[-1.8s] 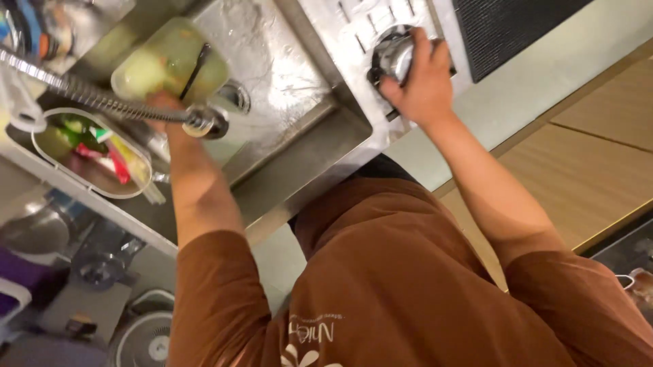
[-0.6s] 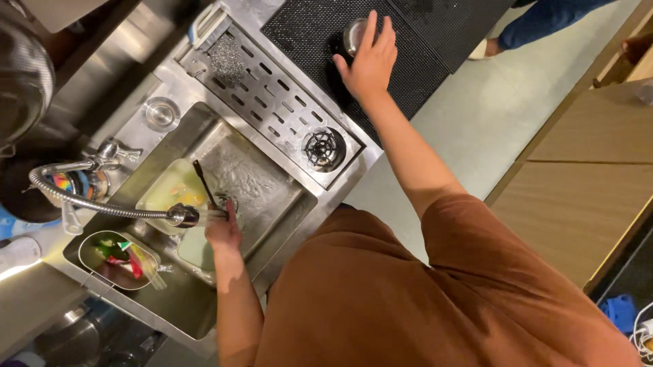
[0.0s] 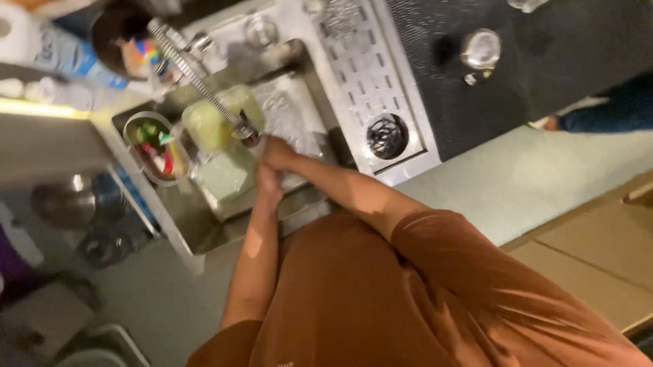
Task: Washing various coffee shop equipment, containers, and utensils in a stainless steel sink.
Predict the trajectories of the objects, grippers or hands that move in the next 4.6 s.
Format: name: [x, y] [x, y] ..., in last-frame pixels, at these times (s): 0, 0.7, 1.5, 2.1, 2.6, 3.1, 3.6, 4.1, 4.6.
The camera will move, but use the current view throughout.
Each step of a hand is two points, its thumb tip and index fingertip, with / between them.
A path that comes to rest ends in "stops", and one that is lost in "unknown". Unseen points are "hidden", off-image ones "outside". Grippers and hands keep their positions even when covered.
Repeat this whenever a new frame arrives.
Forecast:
small black-handled strainer: [252, 138] [276, 150] [270, 164] [293, 168] hidden hidden hidden hidden hidden
clear rectangular plastic container: [221, 119] [221, 119] [221, 119] [221, 119] [233, 127] [265, 150] [233, 193] [206, 197] [183, 162]
left hand: [263, 157]/[273, 149] [280, 153]/[288, 158] [271, 177]/[275, 181] [216, 145]/[209, 149] [222, 155]/[227, 153] [261, 180]/[262, 180] [220, 230]/[221, 221] [165, 222]/[177, 211] [156, 186]/[146, 175]
right hand: [262, 156]/[262, 138] [274, 147]/[274, 146] [275, 165]/[265, 164] [291, 174]/[283, 163] unknown

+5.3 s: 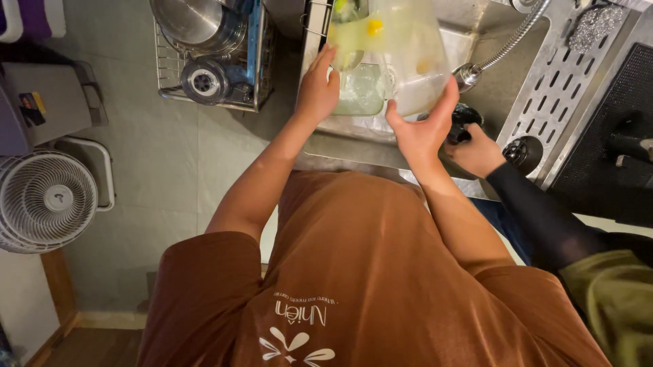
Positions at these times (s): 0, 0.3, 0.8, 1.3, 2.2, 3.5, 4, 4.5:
clear rectangular plastic container: [390, 53] [376, 57] [373, 43] [394, 48] [468, 152] [415, 104] [400, 120] [391, 89]
left hand: [332, 71]/[333, 48] [333, 72]/[332, 51] [394, 70]/[391, 39] [402, 78]/[393, 54] [370, 71]/[361, 55] [414, 139]/[389, 97] [396, 158]/[388, 117] [367, 121]/[348, 98]
right hand: [393, 102]/[452, 72] [383, 109]/[422, 74] [371, 97]/[420, 56] [382, 107]/[437, 71] [487, 195]/[530, 153] unknown

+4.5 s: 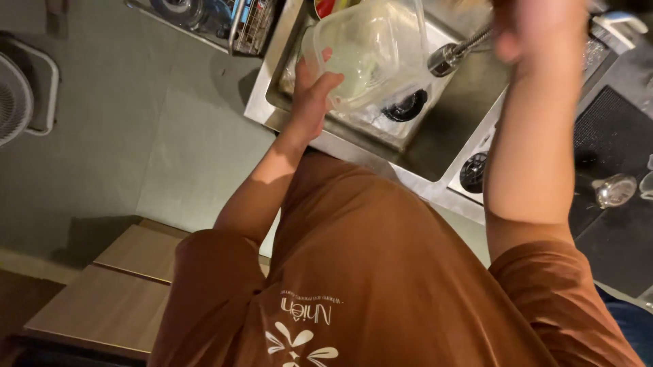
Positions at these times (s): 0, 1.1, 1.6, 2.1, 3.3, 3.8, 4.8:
clear rectangular plastic container: [369, 53] [344, 117] [352, 111] [365, 96] [364, 97] [372, 96] [366, 71]
beige scrubbing sponge: hidden [346, 79] [344, 95] [367, 105] [369, 87] [375, 78] [391, 52]
left hand: [337, 79]/[323, 53] [331, 141]/[304, 105] [340, 135]/[313, 98] [360, 122]/[327, 85] [366, 132]/[335, 83] [375, 118]/[342, 78] [356, 85]/[355, 25]
right hand: [476, 8]/[460, 3] [350, 70]/[354, 71] [342, 85]/[343, 79] [360, 108]/[358, 104] [370, 80]/[367, 76] [355, 115]/[350, 117] [380, 54]/[385, 48]

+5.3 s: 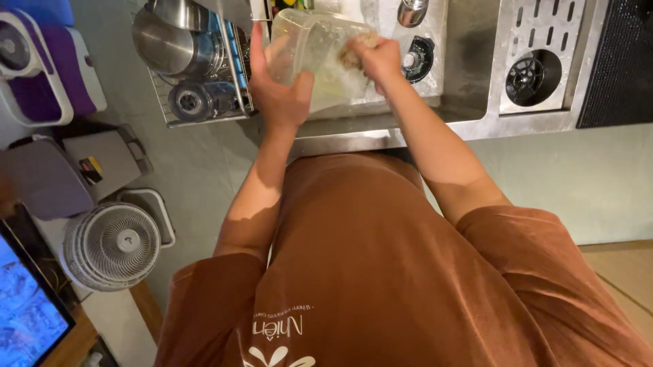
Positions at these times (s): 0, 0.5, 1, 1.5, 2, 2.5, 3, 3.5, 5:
clear rectangular plastic container: [318, 59] [335, 53] [359, 35] [283, 45] [362, 81] [399, 39] [404, 42] [401, 30] [404, 37]
beige scrubbing sponge: [358, 51] [347, 82] [364, 88] hidden hidden hidden hidden hidden hidden
left hand: [304, 72]/[256, 23] [336, 86]/[291, 64] [355, 74]/[313, 41] [295, 92]/[232, 75] [356, 94]/[317, 81] [404, 22]/[368, 21] [414, 59]/[376, 22] [424, 62]/[378, 11] [400, 55]/[366, 42]
right hand: [349, 44]/[353, 49] [344, 76]/[343, 78] [361, 74]/[354, 75] outside [406, 40]/[397, 36] [416, 26]/[395, 23] [410, 16]/[399, 14] [415, 11]/[401, 2] [380, 20]/[377, 17]

